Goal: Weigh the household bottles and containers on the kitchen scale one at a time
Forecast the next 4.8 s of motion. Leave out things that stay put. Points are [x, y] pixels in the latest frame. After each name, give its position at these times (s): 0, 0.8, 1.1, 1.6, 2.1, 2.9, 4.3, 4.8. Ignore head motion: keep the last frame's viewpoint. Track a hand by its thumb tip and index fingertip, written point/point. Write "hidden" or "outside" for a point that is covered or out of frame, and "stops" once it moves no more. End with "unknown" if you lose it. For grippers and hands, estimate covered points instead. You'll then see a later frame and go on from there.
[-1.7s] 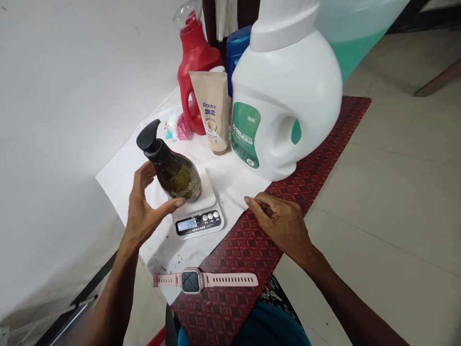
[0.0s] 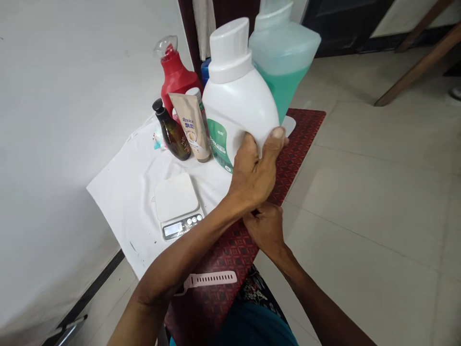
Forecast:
white detergent jug: hidden [223, 122] [121, 149] [129, 168] [137, 158] [130, 158] [87, 144] [80, 144]
right hand: [240, 200]/[249, 217] [285, 197]/[259, 212] [277, 198]/[255, 213] [270, 195]/[252, 212] [264, 191]/[250, 211] [260, 190]/[249, 212] [256, 187]/[250, 211] [261, 188]/[250, 209]

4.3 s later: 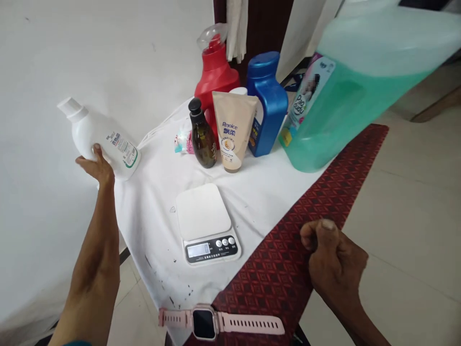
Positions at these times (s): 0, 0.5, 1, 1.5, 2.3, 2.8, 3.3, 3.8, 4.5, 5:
dark green pump bottle: [203, 137] [209, 140] [185, 168] [199, 209] [190, 196] [102, 195] [96, 175] [94, 171] stops
left hand: [101, 140]/[90, 154] [212, 116]/[197, 126] [172, 125]/[150, 150] [192, 185]/[180, 180] [212, 218]/[189, 197] [124, 195]/[109, 195] [117, 179]/[98, 178] [116, 174]/[90, 177] [204, 148]/[180, 126] [175, 151]/[158, 145]
right hand: [325, 218]/[304, 244] [335, 222]/[304, 242] [332, 223]/[304, 242] [326, 221]/[302, 241] [319, 221]/[301, 242] [316, 221]/[300, 241] [311, 221]/[296, 239] [308, 219]/[296, 241] [318, 219]/[302, 243] [318, 220]/[304, 244]

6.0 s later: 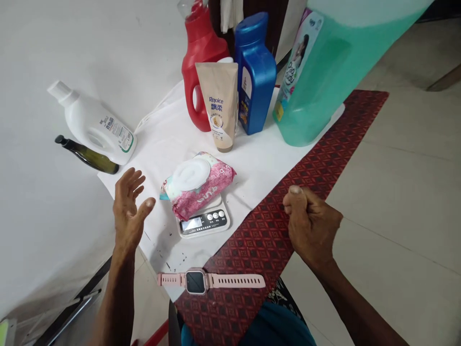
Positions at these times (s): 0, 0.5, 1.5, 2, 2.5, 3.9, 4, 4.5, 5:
pink wet wipes pack: [198, 184] [165, 180] [126, 160] stops
beige Rejoice tube: [219, 104] [219, 104] [219, 104] [184, 109] [160, 176] [129, 106] [129, 106] [138, 90] [138, 90]
red detergent bottle: [202, 65] [202, 65] [202, 65] [202, 65] [202, 65] [202, 65] [202, 65] [202, 65] [196, 75]
left hand: [155, 198]/[136, 169] [164, 190]/[143, 179] [213, 132]/[188, 113] [209, 125]/[183, 119] [195, 186]/[168, 169] [150, 127]/[132, 122] [149, 127]/[131, 122] [170, 106]/[135, 97] [198, 81]/[187, 106]

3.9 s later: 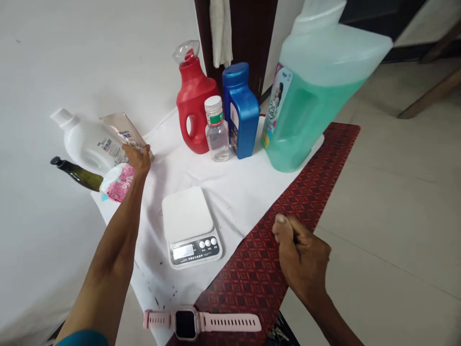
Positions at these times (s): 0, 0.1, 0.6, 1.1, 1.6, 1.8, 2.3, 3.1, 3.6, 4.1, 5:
beige Rejoice tube: [128, 134] [127, 133] [105, 128] stops
red detergent bottle: [195, 104] [195, 104] [195, 104] [189, 110] [134, 137] [126, 170] [149, 188] [135, 154] [133, 148] [135, 137] [135, 137]
small clear plastic bottle: [217, 131] [217, 131] [217, 131] [217, 131] [217, 131] [217, 131] [217, 131] [217, 131] [217, 131] [217, 131] [170, 146]
left hand: [148, 148]/[131, 144] [147, 148]/[130, 143] [167, 132]/[135, 123] [192, 114]/[182, 133] [133, 147]/[124, 168] [119, 184]/[108, 213] [132, 220]/[129, 229] [131, 165]/[124, 185] [130, 153]/[129, 163] unknown
right hand: [279, 215]/[276, 241] [279, 215]/[278, 243] [281, 217]/[278, 242] [282, 216]/[280, 242] [279, 215]/[277, 241] [277, 215]/[275, 240] [277, 216]/[275, 240] [273, 214]/[275, 240] [273, 214]/[277, 242] [277, 215]/[287, 244] [277, 216]/[282, 243]

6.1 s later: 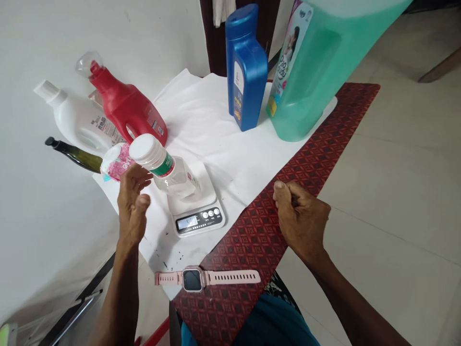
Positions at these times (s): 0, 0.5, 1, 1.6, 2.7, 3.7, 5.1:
small clear plastic bottle: [171, 173] [116, 170] [122, 152] [119, 148] stops
blue plastic bottle: [246, 69] [246, 69] [246, 69] [246, 69] [205, 94] [159, 171] [106, 175]
left hand: [148, 195]/[147, 167] [148, 181]/[127, 173] [138, 158]/[122, 165] [211, 109]/[173, 88] [202, 106]/[184, 105] [143, 205]/[130, 179] [115, 182]/[91, 188]
right hand: [278, 182]/[276, 205] [277, 182]/[274, 205] [274, 181]/[275, 206] [282, 181]/[290, 208] [283, 181]/[292, 207] unknown

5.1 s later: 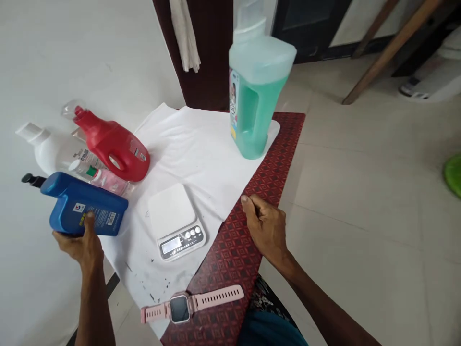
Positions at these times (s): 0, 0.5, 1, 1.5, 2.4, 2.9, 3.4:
large translucent jug of green cleaner: [256, 86] [256, 86] [226, 97] [194, 108] [114, 183] [104, 184] hidden

